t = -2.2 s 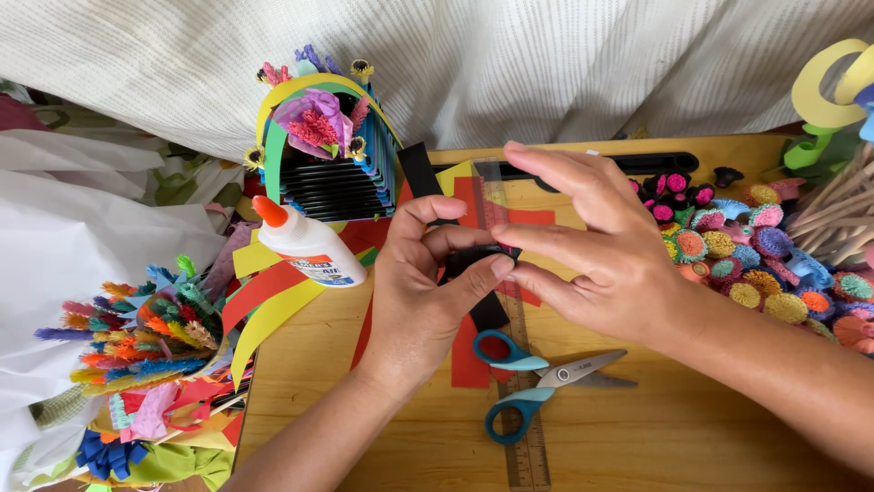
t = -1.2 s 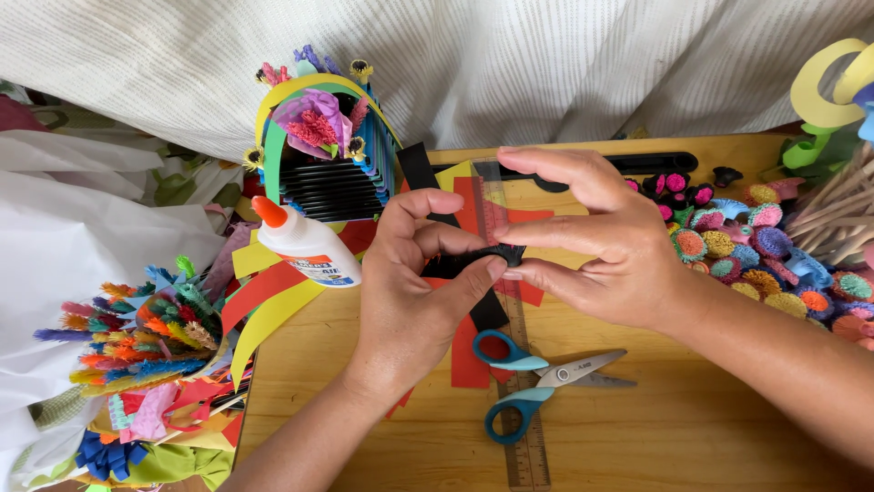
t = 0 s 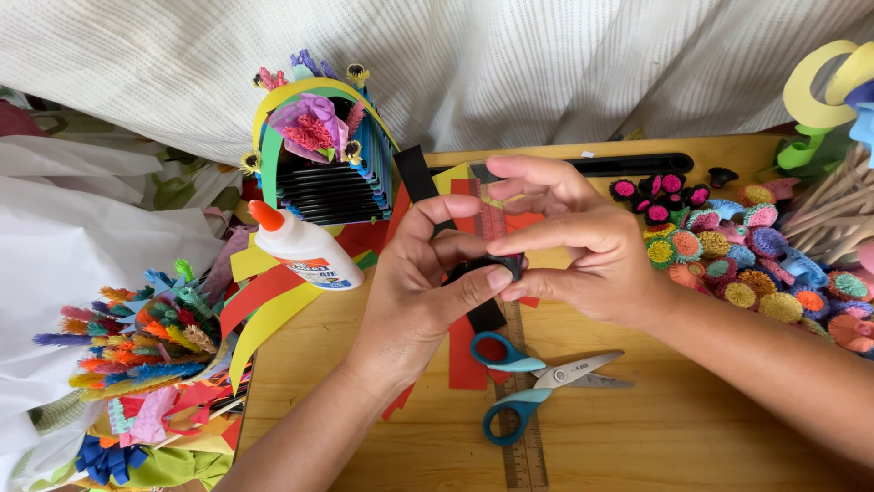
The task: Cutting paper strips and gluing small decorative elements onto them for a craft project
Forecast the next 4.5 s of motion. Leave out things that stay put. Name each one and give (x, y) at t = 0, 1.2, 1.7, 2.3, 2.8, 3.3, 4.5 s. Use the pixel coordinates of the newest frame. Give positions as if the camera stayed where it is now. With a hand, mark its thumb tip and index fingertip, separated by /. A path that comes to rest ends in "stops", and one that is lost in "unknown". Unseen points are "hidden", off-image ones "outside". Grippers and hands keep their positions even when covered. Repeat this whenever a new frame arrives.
left hand: (503, 275)/(476, 211) (491, 261)/(452, 208) (495, 262)/(455, 211) (501, 273)/(472, 210) (502, 276)/(480, 209) (501, 265)/(458, 211) (496, 262)/(455, 207)
right hand: (506, 293)/(496, 250) (503, 259)/(492, 233) (508, 271)/(496, 242) (509, 290)/(502, 249) (506, 295)/(502, 250) (496, 267)/(486, 238) (513, 268)/(505, 240)

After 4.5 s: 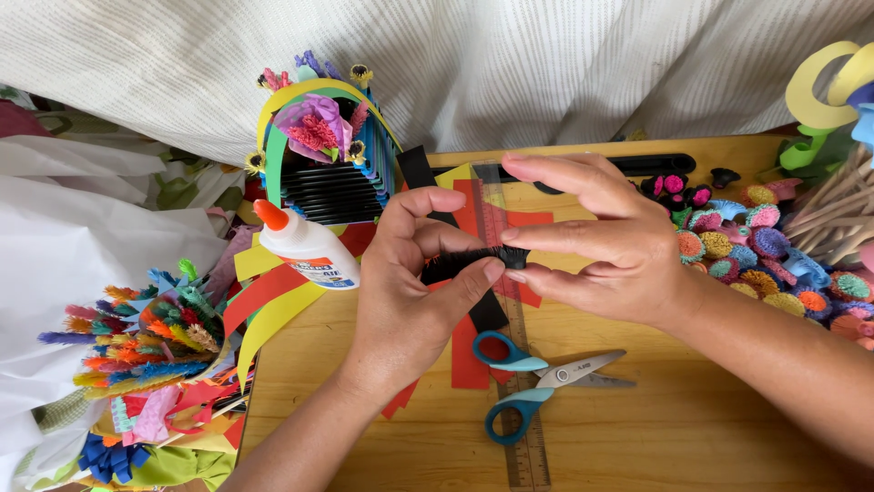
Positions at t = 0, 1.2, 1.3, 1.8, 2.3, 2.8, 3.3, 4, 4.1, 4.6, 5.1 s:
left hand: (499, 261)/(458, 207) (507, 279)/(490, 206) (507, 277)/(486, 206) (507, 266)/(461, 213) (499, 260)/(459, 205) (504, 266)/(463, 212) (512, 274)/(476, 208) (513, 271)/(464, 214) (514, 272)/(463, 218) (500, 262)/(460, 207) (502, 267)/(461, 213)
right hand: (516, 268)/(507, 239) (517, 296)/(511, 256) (516, 295)/(508, 254) (496, 266)/(496, 244) (509, 260)/(501, 238) (513, 272)/(505, 243) (516, 295)/(509, 251) (502, 265)/(496, 239) (503, 261)/(498, 240) (515, 255)/(503, 232) (518, 271)/(501, 242)

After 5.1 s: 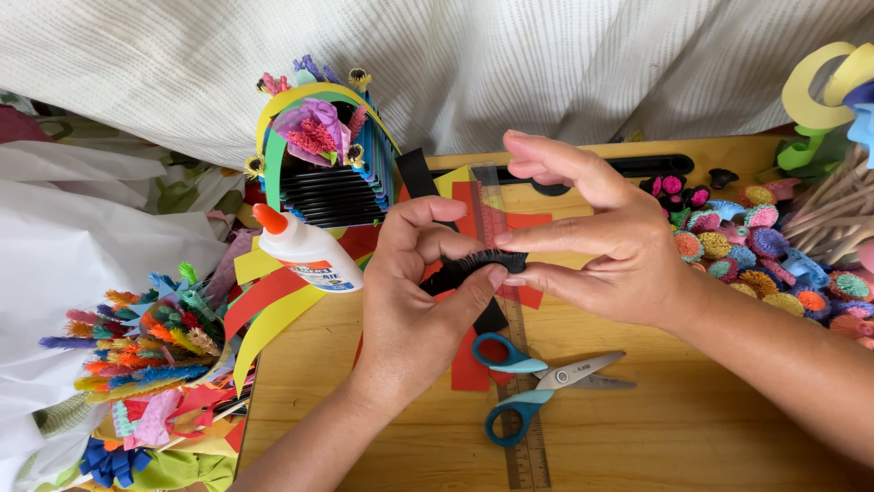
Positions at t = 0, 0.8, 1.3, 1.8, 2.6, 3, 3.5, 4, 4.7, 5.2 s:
black fringed paper coil with pink center: (492, 261) (503, 275) (484, 266) (487, 259) (502, 278) (518, 292) (487, 269) (491, 260) (494, 266) (498, 267)
left hand: (500, 269)/(459, 215) (513, 284)/(488, 216) (510, 274)/(464, 218) (497, 266)/(458, 209) (515, 286)/(484, 217) (521, 303)/(530, 288) (513, 277)/(505, 259) (509, 273)/(499, 260) (505, 272)/(496, 270) (513, 275)/(499, 266)
right hand: (515, 273)/(498, 243) (517, 300)/(503, 261) (501, 269)/(496, 247) (504, 265)/(504, 242) (520, 296)/(511, 265) (529, 319)/(513, 280) (503, 267)/(490, 249) (513, 257)/(497, 239) (515, 269)/(498, 243) (521, 275)/(505, 248)

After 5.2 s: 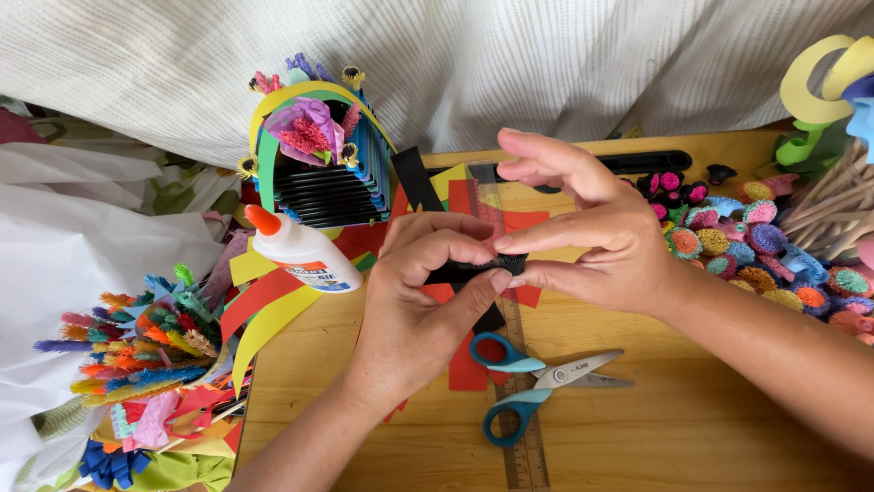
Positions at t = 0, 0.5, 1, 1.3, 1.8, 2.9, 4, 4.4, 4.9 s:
black fringed paper coil with pink center: (493, 265) (499, 275) (484, 265) (486, 259) (486, 257) (489, 266) (486, 252) (489, 258) (506, 277)
left hand: (507, 274)/(494, 265) (514, 291)/(517, 270) (510, 273)/(497, 262) (507, 274)/(494, 256) (498, 267)/(491, 262) (509, 283)/(504, 259) (497, 263)/(488, 258) (499, 267)/(490, 263) (517, 294)/(518, 273)
right hand: (516, 273)/(500, 246) (521, 292)/(503, 262) (500, 268)/(488, 244) (510, 257)/(493, 240) (510, 262)/(493, 239) (507, 296)/(494, 252) (508, 258)/(495, 234) (509, 269)/(498, 245) (523, 301)/(512, 269)

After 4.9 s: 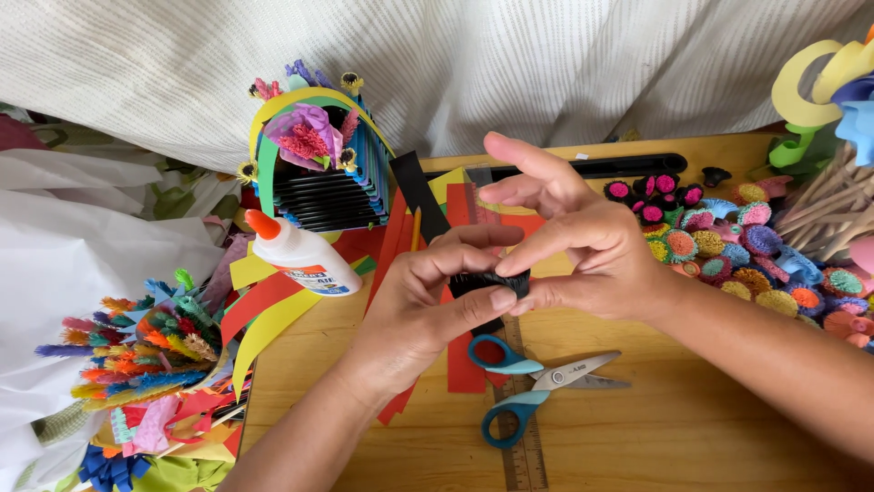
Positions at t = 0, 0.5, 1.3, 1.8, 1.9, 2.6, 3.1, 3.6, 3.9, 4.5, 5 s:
black fringed paper coil with pink center: (501, 282) (483, 265) (484, 258) (498, 274) (502, 278) (489, 263) (490, 266) (491, 259) (494, 260) (504, 271) (490, 262)
left hand: (512, 298)/(513, 277) (505, 280)/(492, 260) (493, 267)/(486, 262) (507, 289)/(510, 263) (509, 293)/(516, 269) (510, 276)/(492, 256) (511, 277)/(494, 253) (496, 266)/(489, 261) (499, 268)/(492, 264) (506, 285)/(514, 262) (507, 276)/(489, 260)
right hand: (518, 304)/(506, 273) (494, 280)/(487, 249) (504, 268)/(492, 242) (514, 295)/(502, 265) (518, 298)/(503, 268) (493, 268)/(488, 236) (507, 255)/(494, 242) (501, 260)/(493, 235) (501, 265)/(494, 242) (510, 281)/(499, 252) (498, 262)/(490, 243)

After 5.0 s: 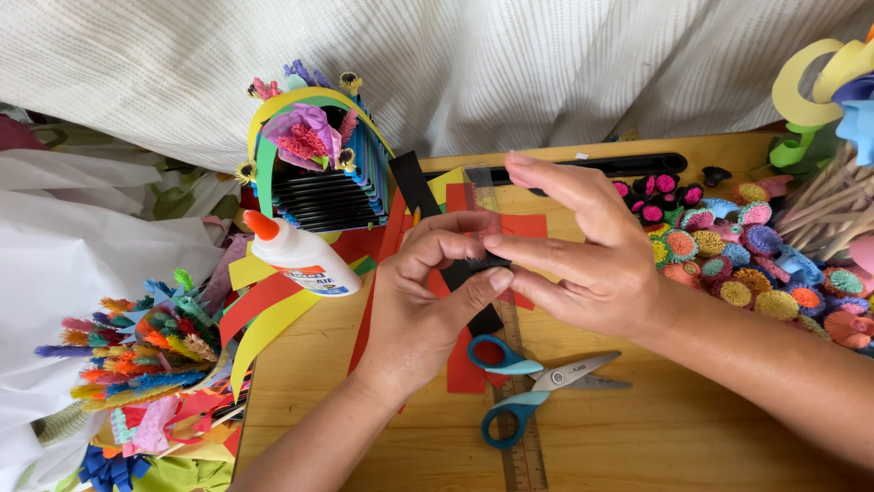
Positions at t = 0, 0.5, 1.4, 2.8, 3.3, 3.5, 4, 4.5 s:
black fringed paper coil with pink center: (490, 261) (495, 253) (509, 267) (519, 278) (505, 268) (504, 249) (497, 246) (492, 247)
left hand: (507, 275)/(489, 260) (493, 261)/(480, 258) (505, 282)/(515, 270) (503, 271)/(505, 282) (491, 256)/(476, 244) (481, 257)/(473, 246) (490, 255)/(481, 246) (487, 254)/(478, 248)
right hand: (498, 261)/(491, 243) (500, 254)/(493, 234) (511, 281)/(502, 252) (520, 261)/(501, 247) (516, 272)/(494, 230) (510, 257)/(496, 205) (506, 260)/(495, 203) (500, 264)/(486, 234)

